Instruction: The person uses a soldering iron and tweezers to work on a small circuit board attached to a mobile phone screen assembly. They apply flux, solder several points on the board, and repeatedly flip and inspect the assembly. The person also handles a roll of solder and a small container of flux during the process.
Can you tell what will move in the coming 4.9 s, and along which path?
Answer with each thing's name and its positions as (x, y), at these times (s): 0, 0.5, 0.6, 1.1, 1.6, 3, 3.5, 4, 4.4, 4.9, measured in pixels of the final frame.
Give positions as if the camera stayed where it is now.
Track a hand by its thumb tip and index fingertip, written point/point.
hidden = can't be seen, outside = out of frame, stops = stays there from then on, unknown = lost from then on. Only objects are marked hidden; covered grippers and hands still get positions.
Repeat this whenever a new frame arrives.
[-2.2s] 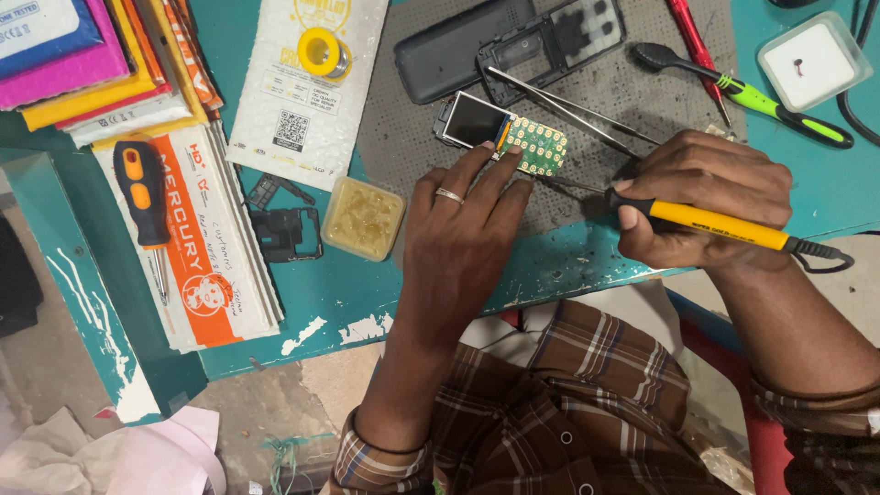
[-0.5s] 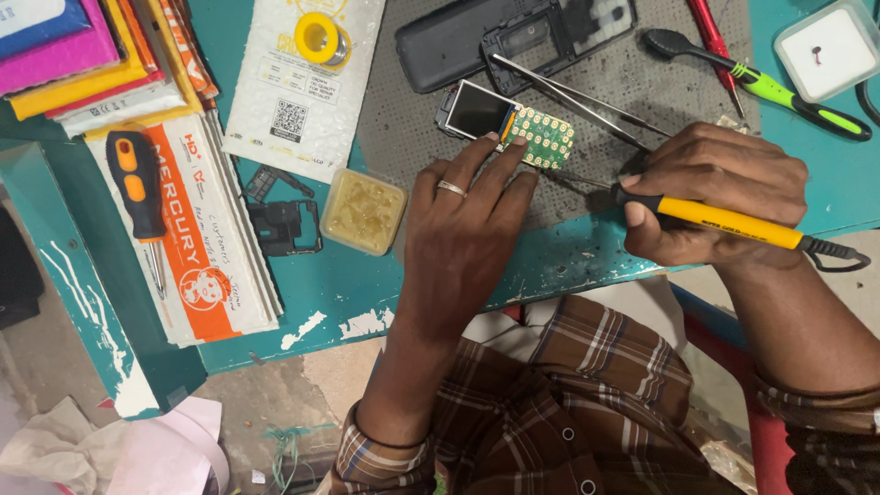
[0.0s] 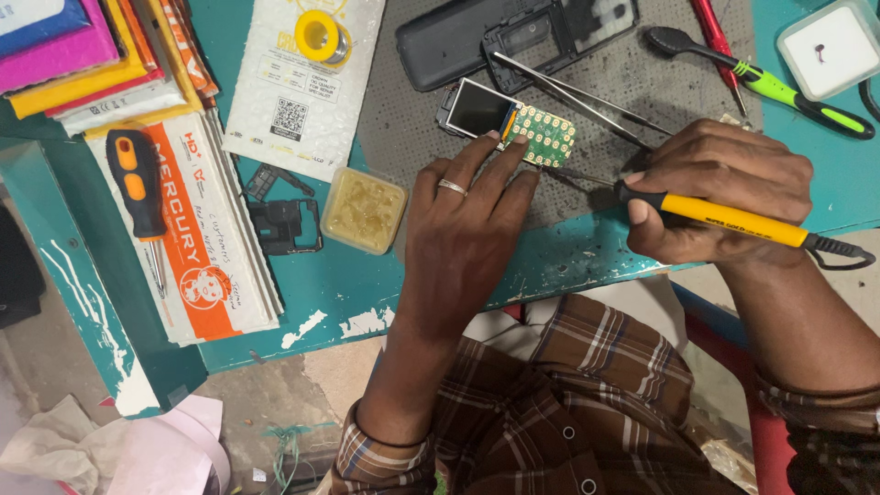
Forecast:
yellow soldering iron: (707, 210) (706, 212) (706, 212) (715, 210) (706, 210) (706, 208) (706, 208) (717, 203) (744, 195) (757, 190)
right hand: (623, 189)/(638, 176) (622, 189)/(640, 177) (621, 189)/(639, 178) (628, 185)/(646, 172) (620, 189)/(638, 176) (620, 188)/(638, 175) (619, 187)/(639, 176) (632, 181)/(651, 165) (666, 173)/(689, 147) (687, 162)/(708, 134)

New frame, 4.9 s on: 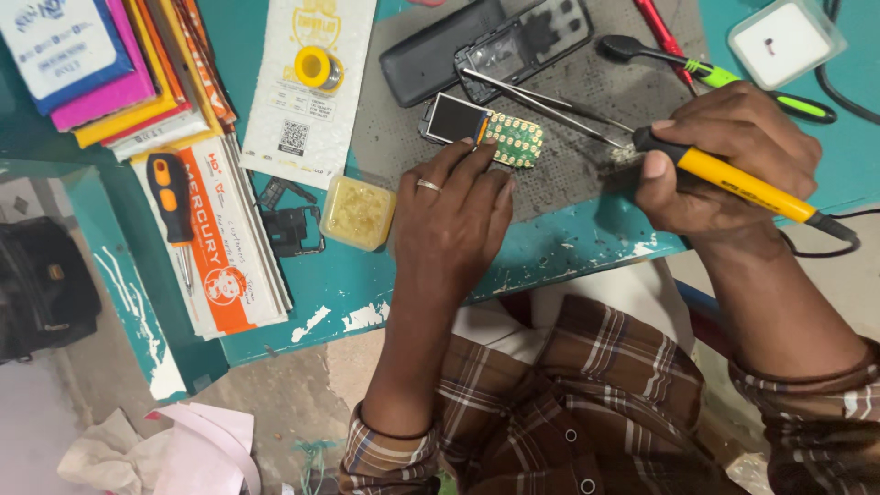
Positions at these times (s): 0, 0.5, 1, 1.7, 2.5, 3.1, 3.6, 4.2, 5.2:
yellow soldering iron: (715, 172) (847, 185) (809, 174) (798, 190) (785, 195) (785, 196) (785, 196) (780, 200) (773, 203)
phone circuit board with screen: (483, 129) (492, 131) (492, 131) (492, 131) (492, 131) (492, 131) (507, 132) (507, 146) (498, 186)
left hand: (513, 186)/(502, 174) (395, 271)/(381, 293) (380, 253)/(360, 263) (391, 256)/(365, 265) (524, 185)/(505, 172) (519, 188)/(504, 182) (527, 106)/(447, 52) (526, 128)/(454, 62) (490, 205)/(485, 99)
right hand: (647, 150)/(666, 124) (798, 153)/(830, 116) (771, 150)/(789, 140) (753, 171)/(791, 164) (743, 182)/(780, 171) (738, 181)/(776, 169) (744, 176)/(778, 167) (739, 182)/(773, 168) (727, 181)/(762, 172)

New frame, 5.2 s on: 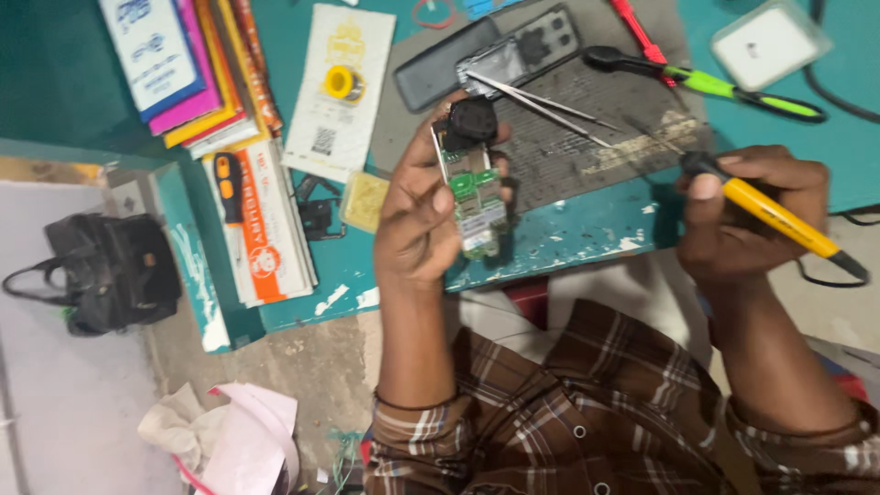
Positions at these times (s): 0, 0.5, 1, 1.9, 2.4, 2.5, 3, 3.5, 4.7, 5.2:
yellow soldering iron: (749, 201) (751, 194) (753, 196) (751, 198) (753, 200) (751, 199) (762, 193) (774, 178) (760, 170) (756, 175)
phone circuit board with screen: (472, 179) (463, 203) (459, 204) (506, 179) (490, 163) (494, 172) (494, 141) (489, 133) (491, 141) (482, 147)
left hand: (454, 192)/(463, 103) (432, 221)/(445, 127) (426, 224)/(443, 135) (509, 196)/(480, 124) (528, 170)/(460, 105) (523, 197)/(474, 122) (525, 195)/(505, 143) (511, 190)/(517, 136) (484, 164)/(519, 133) (489, 199)/(479, 196)
right hand: (703, 179)/(742, 171) (702, 180)/(745, 168) (705, 178)/(742, 169) (706, 179)/(747, 171) (706, 179)/(745, 168) (706, 178)/(746, 169) (717, 174)/(757, 166) (732, 158)/(771, 155) (720, 151)/(756, 149) (718, 156)/(754, 156)

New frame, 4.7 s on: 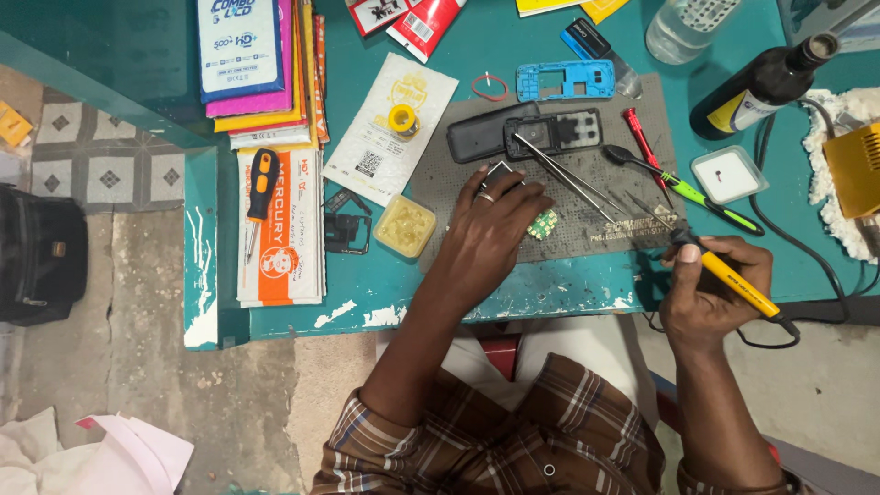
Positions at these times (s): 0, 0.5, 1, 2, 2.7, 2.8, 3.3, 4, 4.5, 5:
yellow soldering iron: (716, 267) (714, 270) (716, 273) (717, 273) (729, 276) (745, 266) outside outside outside outside
left hand: (510, 219)/(546, 200) (511, 248)/(504, 245) (520, 253)/(518, 232) (517, 253)/(529, 227) (534, 257)/(506, 222) stops
right hand: (689, 247)/(713, 251) (688, 250)/(712, 255) (687, 253)/(713, 258) (685, 252)/(712, 257) (709, 255)/(745, 266) (736, 251)/(757, 255) outside outside outside outside

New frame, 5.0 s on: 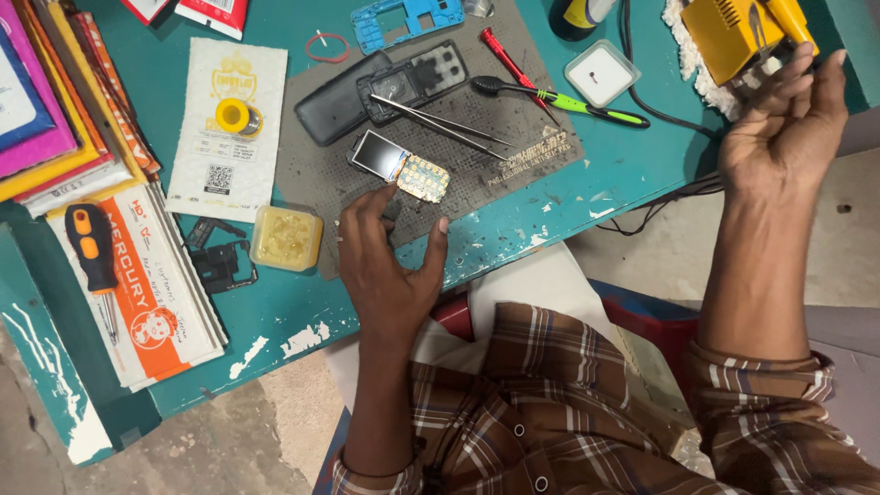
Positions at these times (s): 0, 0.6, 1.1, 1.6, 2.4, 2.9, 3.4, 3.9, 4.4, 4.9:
phone circuit board with screen: (400, 166) (400, 166) (400, 166) (400, 166) (388, 163) (411, 170) (491, 157) (483, 166) stops
left hand: (444, 219)/(394, 185) (444, 219)/(394, 183) (444, 218)/(392, 184) (417, 275)/(339, 202) (404, 280)/(334, 205) (409, 271)/(351, 220) (431, 221)/(411, 199) (448, 221)/(422, 198) (449, 223)/(418, 194) (445, 221)/(406, 187)
right hand: (847, 53)/(811, 49) (859, 75)/(819, 74) (861, 113)/(828, 114) (547, 167)/(547, 167) (394, 189)/(404, 142) (414, 170)/(405, 146) (497, 164)/(502, 146) (488, 174)/(496, 154) (484, 173)/(483, 145) (487, 171)/(488, 147)

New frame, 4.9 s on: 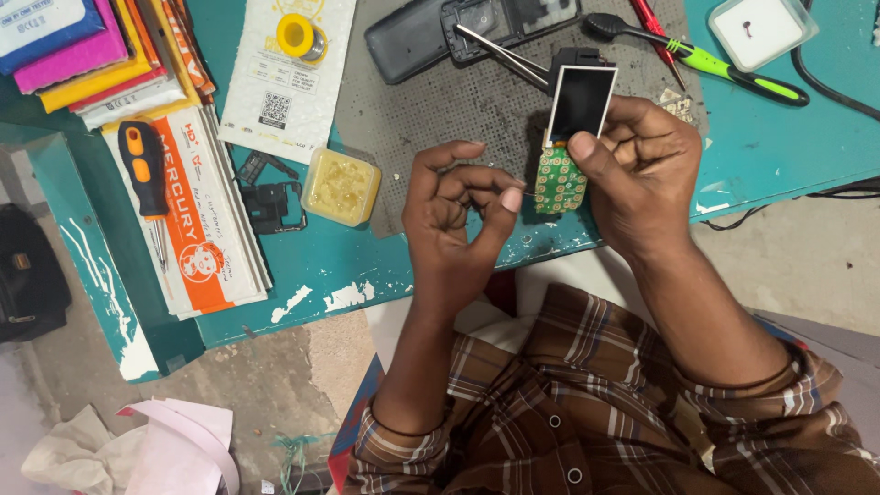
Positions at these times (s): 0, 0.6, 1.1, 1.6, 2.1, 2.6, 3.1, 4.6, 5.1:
phone circuit board with screen: (572, 135) (569, 135) (566, 138) (565, 137) (564, 137) (532, 138) (497, 155) (512, 139) (473, 149)
left hand: (517, 195)/(478, 149) (509, 195)/(462, 142) (517, 200)/(461, 133) (517, 197)/(459, 132) (514, 194)/(444, 123) (468, 194)/(413, 141) (480, 192)/(496, 140) (501, 165)/(511, 88) (447, 166)/(467, 119)
right hand: (578, 141)/(584, 111) (575, 141)/(582, 110) (570, 144)/(577, 115) (569, 147)/(576, 119) (568, 144)/(576, 115) (543, 139)/(543, 105) (558, 152)/(545, 122) (705, 233)/(729, 231) (519, 238)/(554, 175)

